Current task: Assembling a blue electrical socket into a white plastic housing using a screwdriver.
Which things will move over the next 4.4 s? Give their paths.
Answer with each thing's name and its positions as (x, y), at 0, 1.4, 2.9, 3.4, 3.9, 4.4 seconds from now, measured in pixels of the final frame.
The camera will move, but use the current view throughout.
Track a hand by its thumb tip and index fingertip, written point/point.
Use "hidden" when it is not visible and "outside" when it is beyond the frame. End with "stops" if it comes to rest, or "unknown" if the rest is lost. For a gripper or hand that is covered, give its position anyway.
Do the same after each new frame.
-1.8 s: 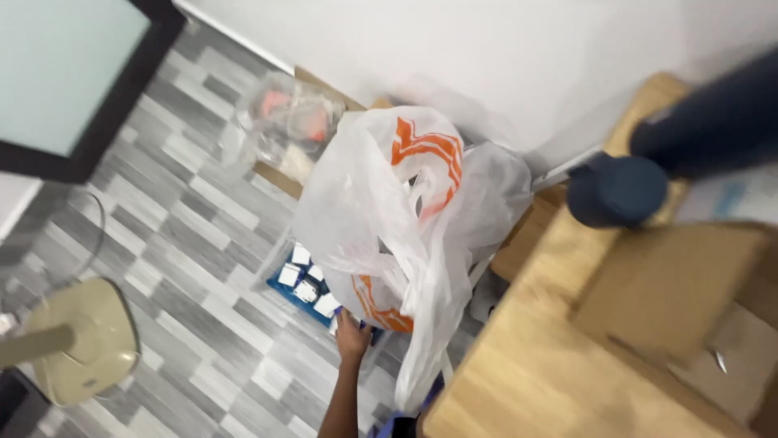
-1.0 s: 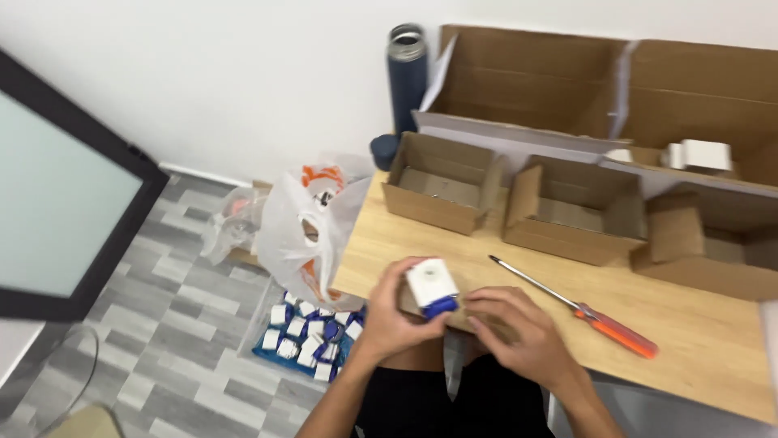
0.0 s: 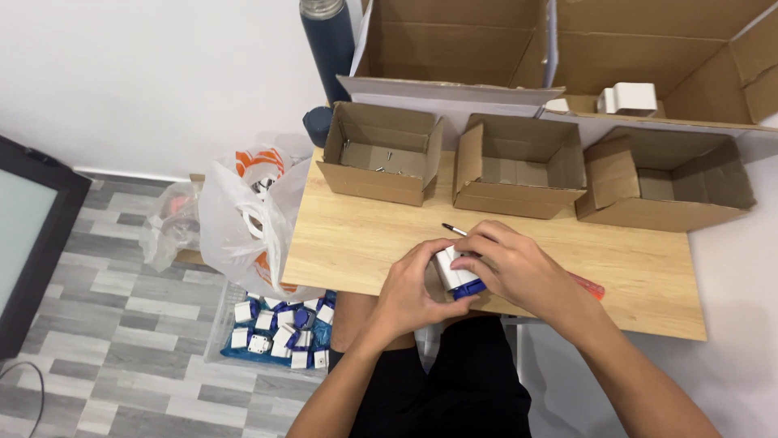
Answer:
small translucent round cap: hidden hidden (462, 256) (466, 257) (488, 250) (480, 250)
right hand: (458, 261)/(454, 255) (454, 264)/(448, 258) (470, 262)/(460, 253) (472, 267)/(455, 255) (490, 262)/(483, 242) (476, 263)/(475, 242)

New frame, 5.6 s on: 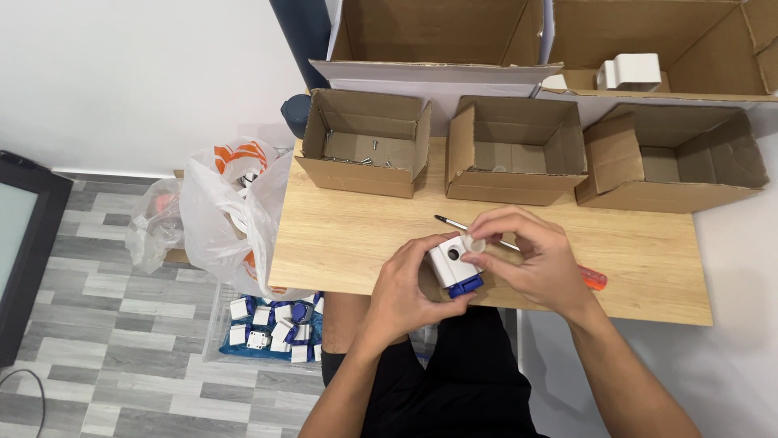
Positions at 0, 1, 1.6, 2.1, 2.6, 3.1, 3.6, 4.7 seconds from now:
blue socket in white housing: (456, 266) (446, 254) stops
orange-handled screwdriver: (517, 248) (525, 255) (589, 310) (569, 314) (570, 311) (565, 313) (562, 311) (574, 311)
small translucent round cap: (474, 243) (494, 170) stops
left hand: (473, 298)/(450, 241) (474, 282)/(452, 235) (472, 274)/(451, 233) (471, 274)/(451, 233) (470, 276)/(451, 235) (462, 281)/(450, 238) stops
right hand: (462, 255)/(469, 237) (546, 287)/(555, 264) (645, 335)/(641, 322) (625, 336)/(622, 325) (628, 333)/(623, 318) (609, 335)/(602, 315) (622, 323)/(604, 307) (632, 317)/(632, 310)

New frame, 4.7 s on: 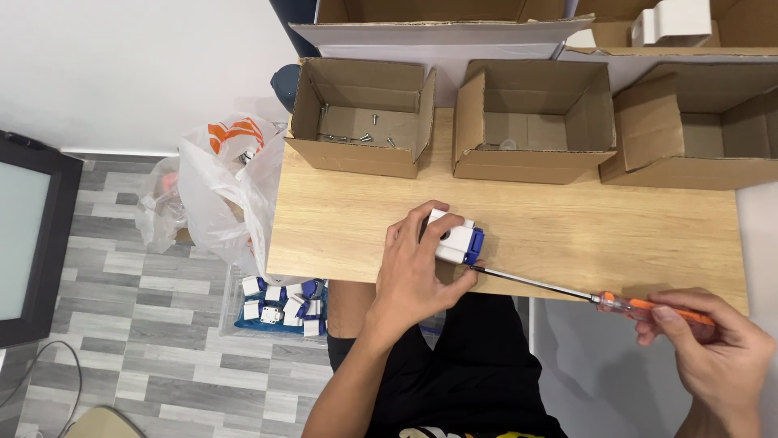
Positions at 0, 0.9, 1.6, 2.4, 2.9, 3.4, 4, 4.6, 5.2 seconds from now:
right hand: (660, 306)/(661, 298) (645, 322)/(658, 309) (642, 326)/(652, 309) (640, 332)/(656, 326) (647, 320)/(640, 308) (640, 318)/(635, 294) (638, 338)/(657, 333) (638, 338)/(642, 327) (630, 339)/(638, 328)

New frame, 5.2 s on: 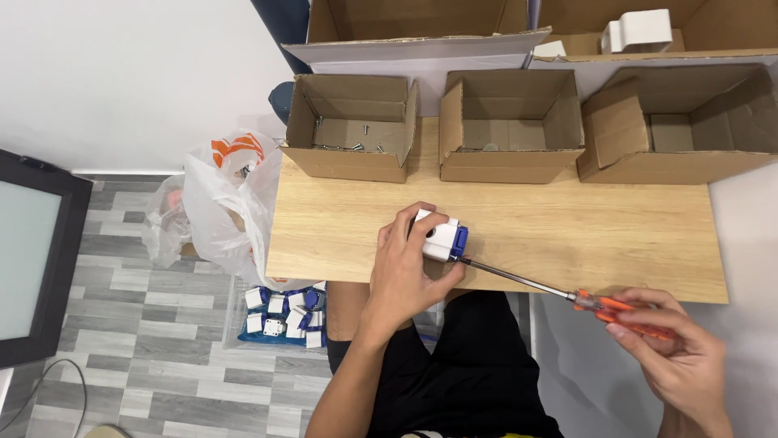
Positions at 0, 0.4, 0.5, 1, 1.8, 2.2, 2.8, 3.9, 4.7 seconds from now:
orange-handled screwdriver: (571, 296) (589, 297) (589, 299) (558, 302) (521, 309) (519, 299) (571, 281) (555, 307) (549, 309)
small metal screw: (456, 258) (468, 255) (470, 253) (463, 248) (432, 256) (424, 240) hidden hidden hidden
left hand: (460, 266)/(445, 220) (470, 264)/(447, 215) (467, 269)/(442, 213) (455, 286)/(479, 251) (428, 255)/(438, 250) (419, 238)/(431, 234) (333, 123)/(345, 110) (457, 247)/(454, 202) (460, 240)/(425, 213)
right hand: (616, 331)/(622, 319) (638, 339)/(652, 330) (637, 341)/(652, 330) (592, 343)/(607, 332) (554, 351)/(564, 318) (552, 339)/(569, 311) (595, 332)/(610, 304) (606, 347)/(602, 326) (600, 349)/(595, 328)

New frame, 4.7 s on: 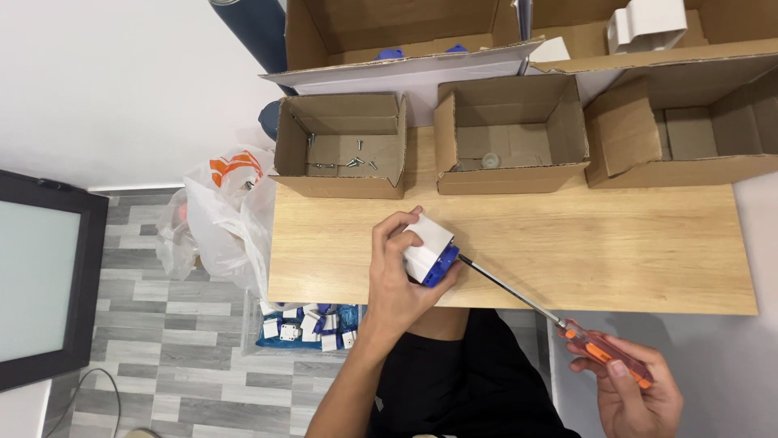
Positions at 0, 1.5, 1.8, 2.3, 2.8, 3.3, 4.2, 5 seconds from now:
blue socket in white housing: (430, 251) (449, 245) stops
left hand: (460, 264)/(421, 240) (468, 272)/(455, 221) stops
right hand: (615, 366)/(610, 344) (610, 366)/(595, 349) (602, 374)/(619, 353) (602, 365)/(612, 344) (612, 357)/(598, 344) (614, 367)/(612, 337) (624, 349)/(597, 343) (611, 359)/(595, 344)

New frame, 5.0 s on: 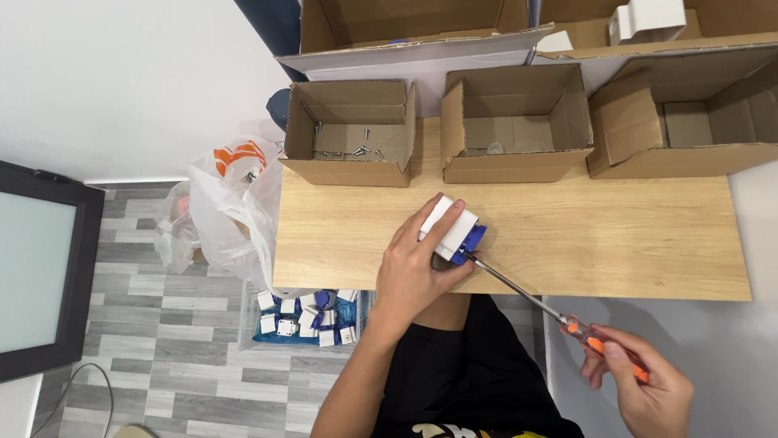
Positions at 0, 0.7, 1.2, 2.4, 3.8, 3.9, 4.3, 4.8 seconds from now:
orange-handled screwdriver: (563, 319) (560, 321) (555, 319) (568, 320) (552, 319) (571, 317) (588, 316) (578, 308)
small metal screw: (464, 252) (462, 250) (461, 249) (459, 249) (441, 256) hidden hidden hidden
left hand: (472, 259)/(460, 206) (475, 253)/(458, 206) (476, 252)/(456, 205) (472, 253)/(456, 206) (426, 243)/(431, 246) (393, 224)/(399, 223) (368, 143)/(367, 140) (364, 141)/(373, 123)
right hand: (611, 345)/(595, 332) (610, 348)/(595, 335) (620, 353)/(593, 334) (606, 373)/(622, 375) (599, 362)/(603, 332) (616, 362)/(617, 333) (628, 361)/(623, 332) (622, 352)/(611, 327)

